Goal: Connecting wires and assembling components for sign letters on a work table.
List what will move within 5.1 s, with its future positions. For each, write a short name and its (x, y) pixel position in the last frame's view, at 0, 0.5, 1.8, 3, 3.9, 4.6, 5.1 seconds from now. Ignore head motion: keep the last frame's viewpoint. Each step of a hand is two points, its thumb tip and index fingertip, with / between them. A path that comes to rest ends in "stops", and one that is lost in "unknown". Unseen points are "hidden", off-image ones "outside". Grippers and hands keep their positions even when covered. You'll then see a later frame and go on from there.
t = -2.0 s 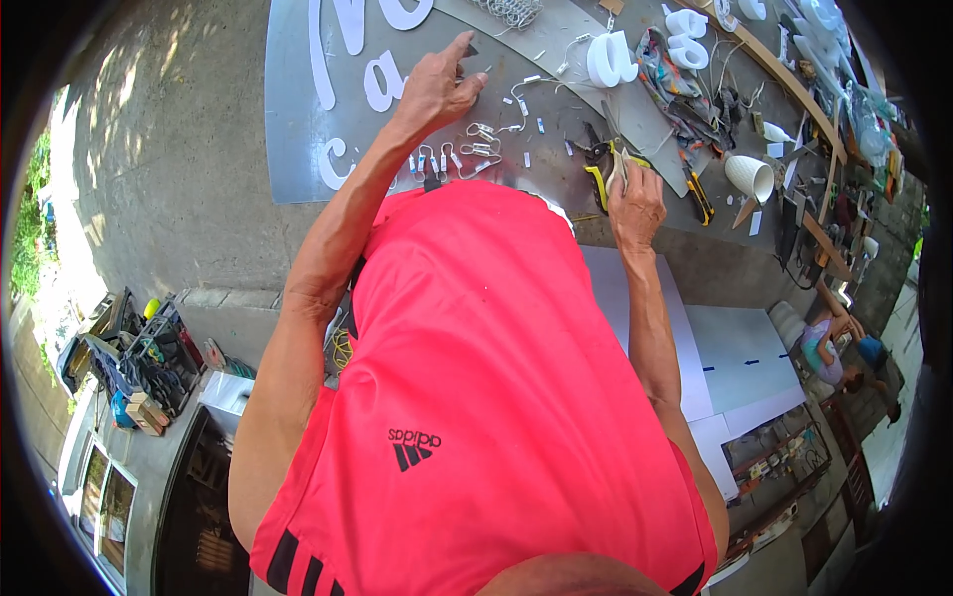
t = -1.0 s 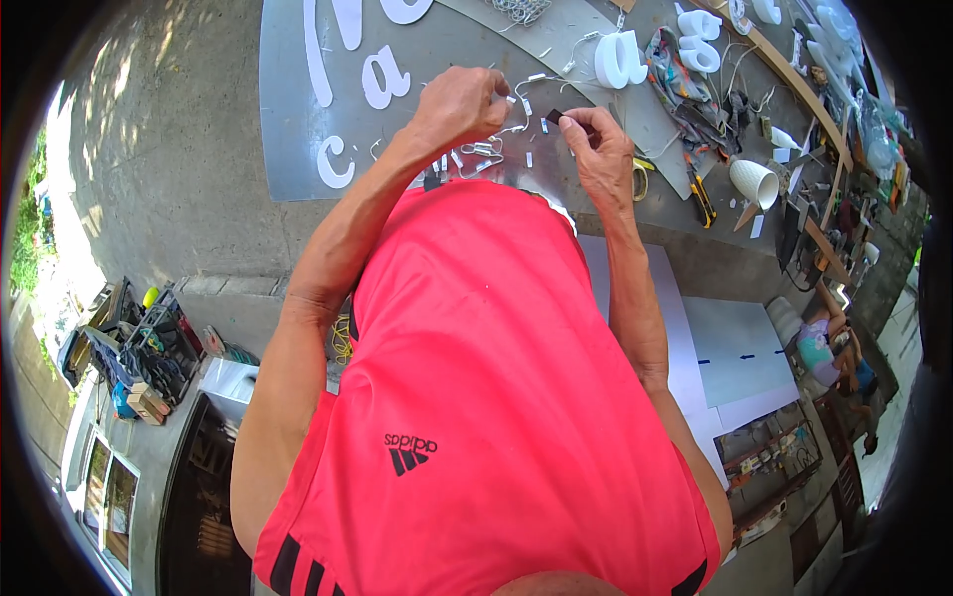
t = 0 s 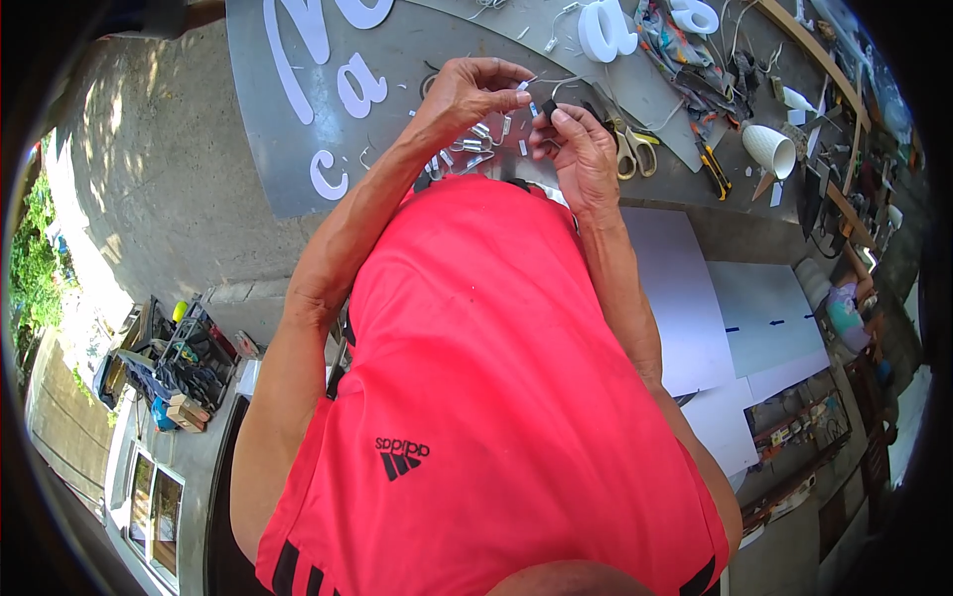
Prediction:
piece of black electrical tape: (549, 107) (518, 108) (519, 91) (509, 88) (520, 91) stops
white wire with small LED modules: (532, 83) (531, 88) (531, 80) (508, 85) (519, 90) (516, 84) (522, 92)
left hand: (529, 98)/(528, 81) (518, 92)/(515, 87) (510, 87)/(508, 86) (498, 90)/(494, 87) (513, 89)/(511, 91) (506, 82)/(510, 89) (512, 89)/(512, 90)
right hand: (562, 116)/(553, 109) (525, 109)/(519, 107) (528, 95)/(522, 89) (517, 90)/(509, 77) (527, 92)/(525, 91) (535, 90)/(520, 82) (535, 76)/(524, 89)

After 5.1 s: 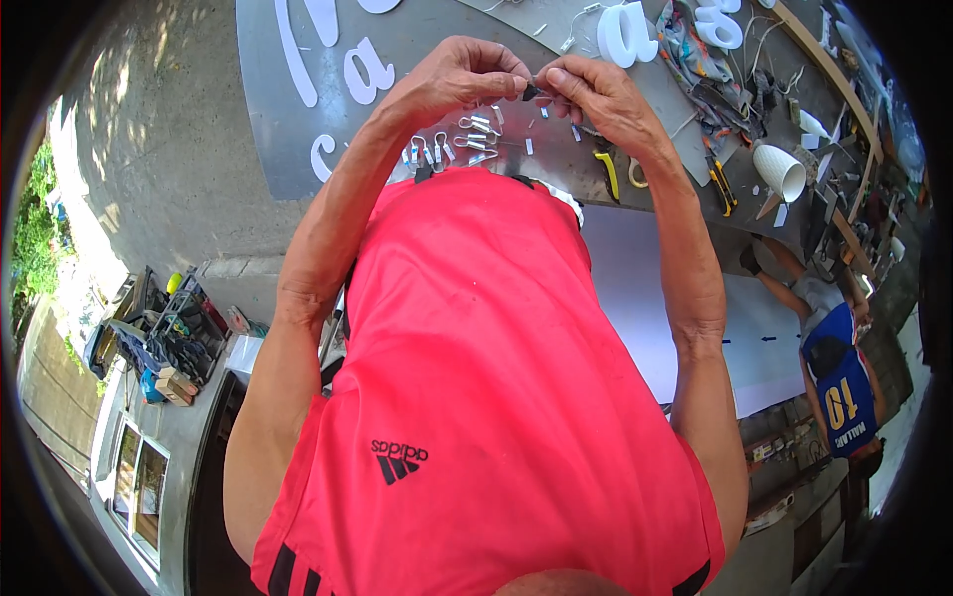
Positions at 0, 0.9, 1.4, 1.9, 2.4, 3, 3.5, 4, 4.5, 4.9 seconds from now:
piece of black electrical tape: (530, 92) (530, 98) (542, 106) (547, 111) (545, 138) (546, 158) (556, 141) (561, 143) (573, 138) (577, 138)
white wire with small LED modules: (535, 94) (532, 97) (542, 100) (546, 105) (545, 128) (549, 145) (553, 136) (552, 139) (562, 139) (567, 141)
left hand: (524, 86)/(524, 87) (525, 90)/(522, 91) (534, 86)/(532, 92) (547, 101)/(542, 104) (540, 120)/(536, 129) (540, 139)/(534, 151) (545, 121)/(546, 128) (546, 128)/(543, 136) (559, 134)/(553, 139) (560, 139)/(558, 136)
right hand: (550, 74)/(536, 87) (538, 99)/(536, 99) (546, 104)/(544, 101) (558, 115)/(560, 109) (565, 134)/(555, 119) (562, 166)/(552, 137) (567, 149)/(569, 129) (565, 148)/(563, 134) (566, 148)/(569, 137) (573, 146)/(569, 141)

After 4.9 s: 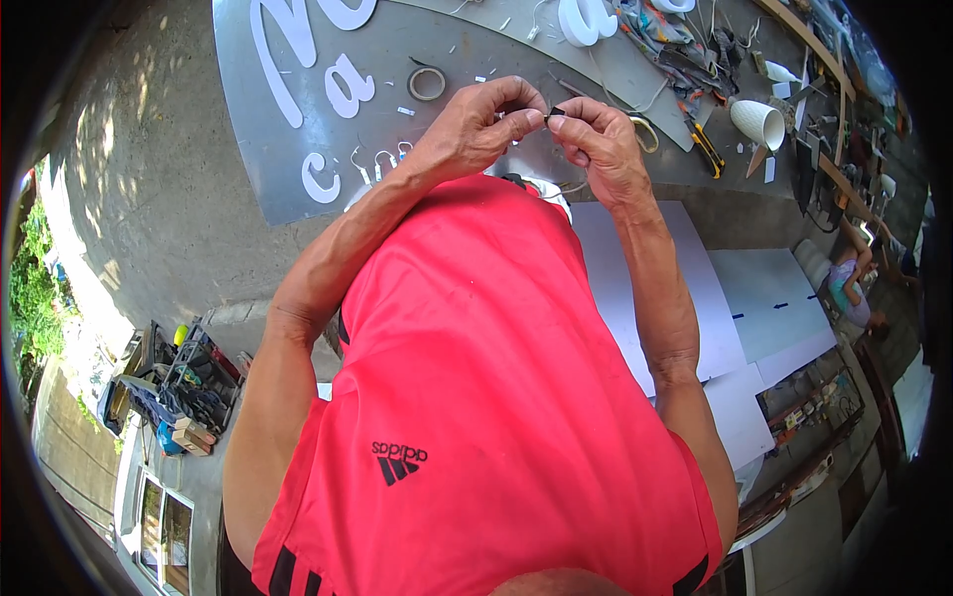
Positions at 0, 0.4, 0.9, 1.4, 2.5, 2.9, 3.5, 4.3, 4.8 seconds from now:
piece of black electrical tape: (555, 113) (551, 118) (549, 118) (539, 117) (536, 123) (536, 125) (537, 122) hidden hidden
left hand: (539, 115)/(537, 115) (544, 127)/(529, 121) (535, 115)/(532, 123) (531, 111)/(529, 122) (528, 116)/(526, 128) (530, 114)/(527, 125) (529, 107)/(518, 117) (530, 126)/(520, 130) (530, 136)/(531, 125)
right hand: (553, 121)/(548, 119) (549, 129)/(553, 125) (546, 131)/(566, 105) (549, 128)/(551, 115) (541, 139)/(547, 127) (544, 134)/(547, 122) (550, 134)/(551, 121) (548, 135)/(544, 123) (547, 139)/(547, 130)

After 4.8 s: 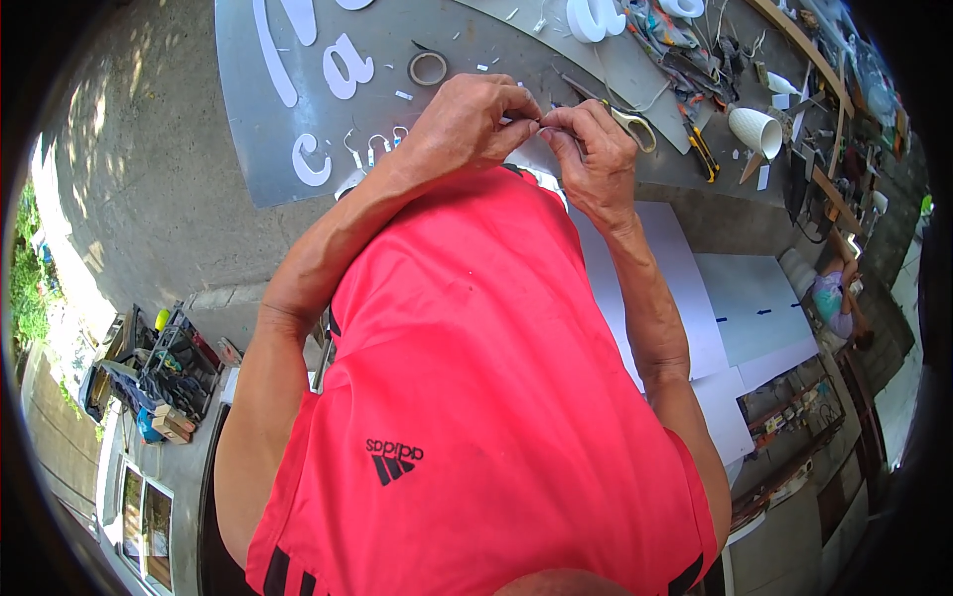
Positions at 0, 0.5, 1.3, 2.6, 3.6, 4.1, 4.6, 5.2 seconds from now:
white wire with small LED modules: (541, 124) (538, 127) (538, 145) (552, 130) (554, 123) (551, 125) (553, 126) (542, 127)
left hand: (532, 127)/(534, 116) (529, 125)/(529, 120) (535, 136)/(524, 142) (546, 139)/(544, 128) (547, 122)/(541, 123) (541, 129)/(539, 115) (542, 133)/(552, 112) (534, 132)/(536, 116)
right hand: (549, 132)/(549, 122) (548, 129)/(546, 118) (546, 152)/(541, 131) (557, 132)/(560, 134) stops

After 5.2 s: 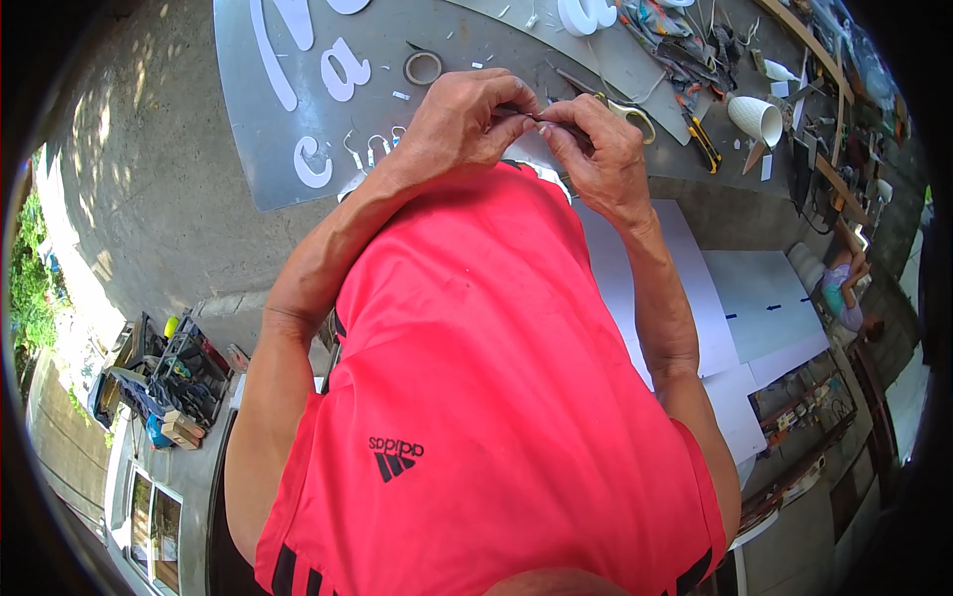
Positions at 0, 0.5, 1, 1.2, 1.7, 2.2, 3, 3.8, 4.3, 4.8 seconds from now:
piece of black electrical tape: (536, 118) (539, 101) (539, 105) (542, 103) (531, 99) (530, 97) (529, 95) (545, 90) (550, 95) hidden
white wire with small LED modules: (536, 118) (539, 101) (539, 105) (542, 103) (533, 101) (526, 120) (531, 97) (548, 98) (550, 104) (549, 113)
left hand: (528, 124)/(530, 107) (533, 110)/(531, 99) (524, 99)/(528, 97) (520, 93)/(528, 95) (513, 83)/(525, 87) (511, 117)/(515, 117) (502, 75)/(510, 86) (524, 76)/(533, 77) (534, 86)/(533, 47) (540, 94)/(567, 35)
right hand: (548, 128)/(553, 119) (553, 114)/(548, 109) (544, 123)/(540, 102) (549, 113)/(547, 90) (548, 106)/(537, 104) (519, 129)/(517, 129) (556, 104)/(552, 93) (564, 106)/(563, 95) (584, 108)/(574, 94) (577, 120)/(564, 107)

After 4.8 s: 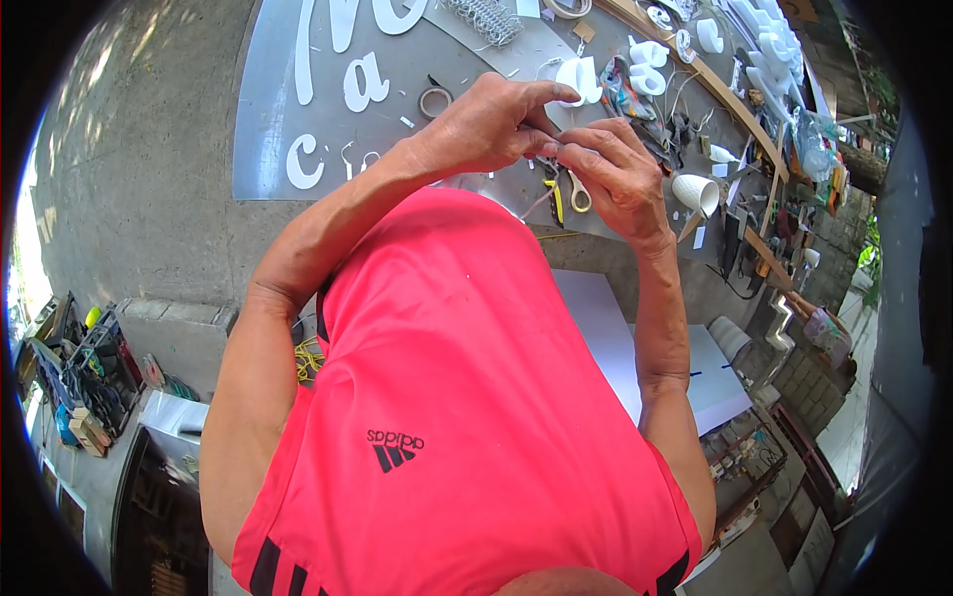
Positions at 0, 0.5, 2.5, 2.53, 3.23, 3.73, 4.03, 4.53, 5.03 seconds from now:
white wire with small LED modules: (551, 156) (558, 138) (573, 150) (575, 149) (572, 155) (562, 161) (563, 155) stops
left hand: (546, 141)/(579, 99) (547, 145)/(559, 125) (576, 160)/(575, 139) (576, 162)/(574, 142) (566, 157)/(574, 148) (557, 160)/(559, 155) (557, 155)/(557, 153) (560, 148)/(556, 148) (565, 146)/(561, 146)

